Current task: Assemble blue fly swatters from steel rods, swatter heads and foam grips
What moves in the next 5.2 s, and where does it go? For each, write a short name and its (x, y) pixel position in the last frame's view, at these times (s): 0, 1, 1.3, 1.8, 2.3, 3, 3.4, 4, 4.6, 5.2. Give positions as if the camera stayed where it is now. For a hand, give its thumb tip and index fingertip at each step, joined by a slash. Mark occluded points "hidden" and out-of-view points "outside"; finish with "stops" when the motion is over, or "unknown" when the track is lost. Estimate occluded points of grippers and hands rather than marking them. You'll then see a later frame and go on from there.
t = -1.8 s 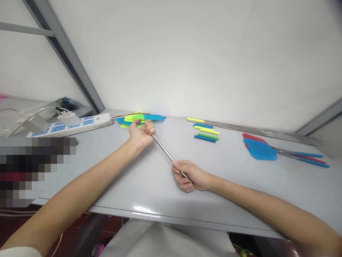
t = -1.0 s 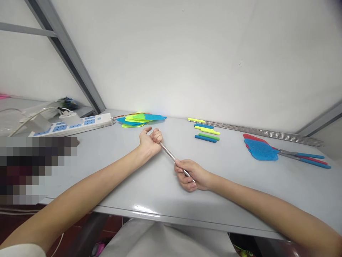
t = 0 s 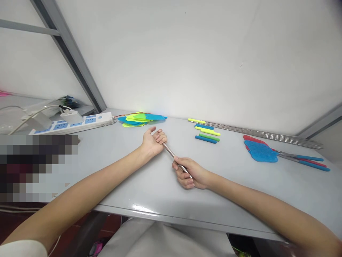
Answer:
steel rod: (176, 158) (173, 152) (176, 146) (181, 142) (185, 140) (182, 144) (182, 146) (182, 143) (183, 137) (206, 122)
left hand: (157, 128)/(156, 132) (152, 121)/(152, 124) (152, 116)/(153, 119) (168, 126)/(171, 128) (172, 139)/(167, 145) (169, 147)/(168, 152) (173, 148)/(169, 154) (174, 145)/(169, 150) (175, 137)/(173, 140) (160, 127)/(161, 127)
right hand: (177, 157)/(178, 169) (179, 155)/(174, 159) (183, 150)/(177, 153) (192, 144)/(190, 144) (196, 140)/(189, 139) (195, 144)/(189, 144) (194, 145)/(188, 144) (194, 143)/(189, 143) (197, 140)/(195, 142) (217, 125)/(216, 128)

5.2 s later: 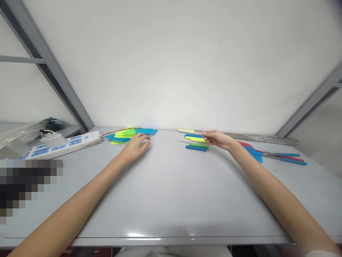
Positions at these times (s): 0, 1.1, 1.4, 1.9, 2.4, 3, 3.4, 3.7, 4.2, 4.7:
steel rod: (193, 132) (191, 138) (188, 140) (187, 138) (194, 137) (195, 136) (198, 137) (196, 146) (192, 147) (195, 152)
blue mesh swatter head: (144, 131) (146, 127) (150, 129) (155, 137) (171, 159) (173, 160) (171, 167) (172, 176) (169, 179) (166, 182)
left hand: (150, 141)/(151, 141) (147, 137)/(148, 131) (150, 137)/(153, 130) (152, 139)/(158, 134) (171, 174)/(177, 176) (176, 170)/(174, 150) (169, 180)/(175, 160) (175, 197)/(177, 171) (172, 190)/(176, 164) (173, 177)/(171, 161)
right hand: (204, 134)/(204, 137) (201, 138)/(202, 141) (197, 140)/(194, 142) (197, 138)/(193, 139) (201, 137)/(198, 140) (204, 137)/(201, 138) (205, 140)/(202, 141) (205, 150)/(200, 148) (203, 150)/(198, 148) (208, 152)/(205, 153)

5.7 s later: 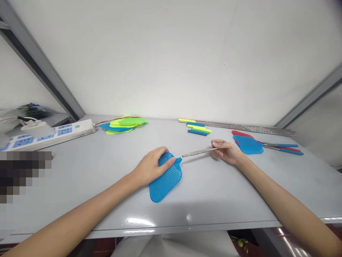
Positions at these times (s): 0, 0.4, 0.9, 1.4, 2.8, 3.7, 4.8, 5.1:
steel rod: (201, 151) (199, 154) (198, 159) (195, 159) (194, 151) (195, 150) (196, 154) (197, 156)
blue mesh swatter head: (165, 178) (164, 179) (160, 182) (159, 181) (156, 157) (156, 155) (158, 157) (159, 159)
left hand: (175, 159)/(169, 160) (175, 160)/(170, 160) (174, 163)/(171, 160) (173, 162)/(170, 159) (152, 136)/(156, 138) (158, 143)/(166, 143) (162, 147)/(169, 147) (163, 149)/(169, 149)
right hand: (213, 145)/(214, 148) (212, 147)/(215, 150) (210, 149)/(215, 152) (210, 149)/(207, 151) (211, 148)/(208, 148) (211, 147)/(205, 148) (210, 154)/(205, 159) (210, 155)/(205, 159)

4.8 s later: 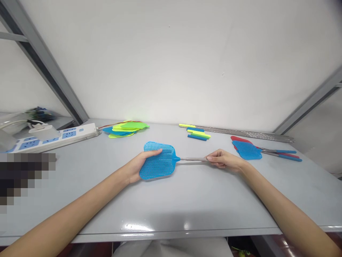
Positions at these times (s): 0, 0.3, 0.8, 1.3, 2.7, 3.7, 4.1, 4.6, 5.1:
steel rod: (196, 159) (197, 161) (197, 162) (198, 167) (200, 168) (192, 180) stops
blue mesh swatter head: (159, 161) (159, 163) (159, 164) (160, 166) (160, 163) (154, 141) (155, 141) (155, 144) (153, 145)
left hand: (162, 151)/(169, 151) (163, 153)/(170, 153) (164, 154)/(171, 156) (167, 157)/(172, 159) (161, 147)/(171, 152) (168, 151)/(175, 151) (169, 150)/(177, 150) (167, 152)/(178, 154) (170, 156)/(179, 160)
right hand: (209, 159)/(205, 164) (210, 160)/(204, 164) (209, 162)/(205, 168) (211, 170)/(215, 178) (209, 170)/(205, 176) (193, 175)/(200, 190) (193, 173)/(201, 188) (192, 173)/(199, 189) (192, 176)/(192, 190)

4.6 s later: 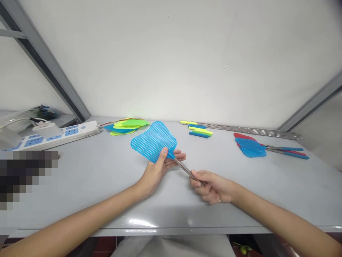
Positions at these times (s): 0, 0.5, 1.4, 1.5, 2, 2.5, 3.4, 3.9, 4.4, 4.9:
steel rod: (195, 178) (194, 178) (197, 182) (197, 182) (197, 188) (191, 202) (191, 205) (192, 207) (182, 188) (186, 193)
blue mesh swatter head: (154, 141) (153, 143) (150, 148) (150, 148) (153, 148) (164, 148) (167, 150) (166, 150) (154, 140) (159, 145)
left hand: (167, 149)/(178, 151) (170, 153)/(180, 157) (172, 159)/(181, 165) (172, 160)/(181, 165) (169, 157)/(183, 164) (174, 159)/(185, 166) (179, 161)/(187, 166) (178, 163)/(190, 169) (166, 148)/(175, 156) (172, 155)/(182, 166)
right hand: (193, 170)/(200, 186) (192, 174)/(193, 188) (196, 175)/(186, 184) (196, 176)/(186, 184) (192, 175)/(180, 185) (179, 172)/(173, 179) (179, 168)/(180, 181) (179, 171)/(182, 183) (177, 171)/(173, 183) (179, 174)/(182, 186)

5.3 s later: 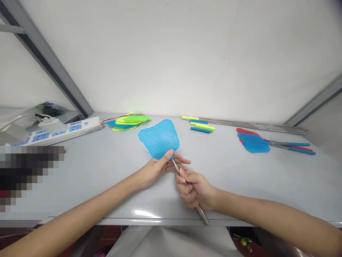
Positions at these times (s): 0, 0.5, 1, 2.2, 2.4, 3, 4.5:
steel rod: (188, 188) (189, 189) (188, 187) (173, 168) (174, 167) (174, 167) (175, 153)
blue mesh swatter head: (159, 139) (159, 140) (156, 140) (134, 129) (134, 128) (134, 126) (127, 134)
left hand: (172, 151)/(186, 161) (173, 153)/(187, 163) (172, 150)/(188, 166) (152, 134)/(161, 145) (155, 135)/(163, 146) (161, 139)/(167, 150) (167, 144)/(171, 148)
right hand: (180, 170)/(185, 183) (180, 170)/(185, 183) (179, 169)/(184, 181) (178, 167)/(184, 181) (179, 167)/(184, 180) (178, 166)/(184, 181) (207, 133)/(208, 135)

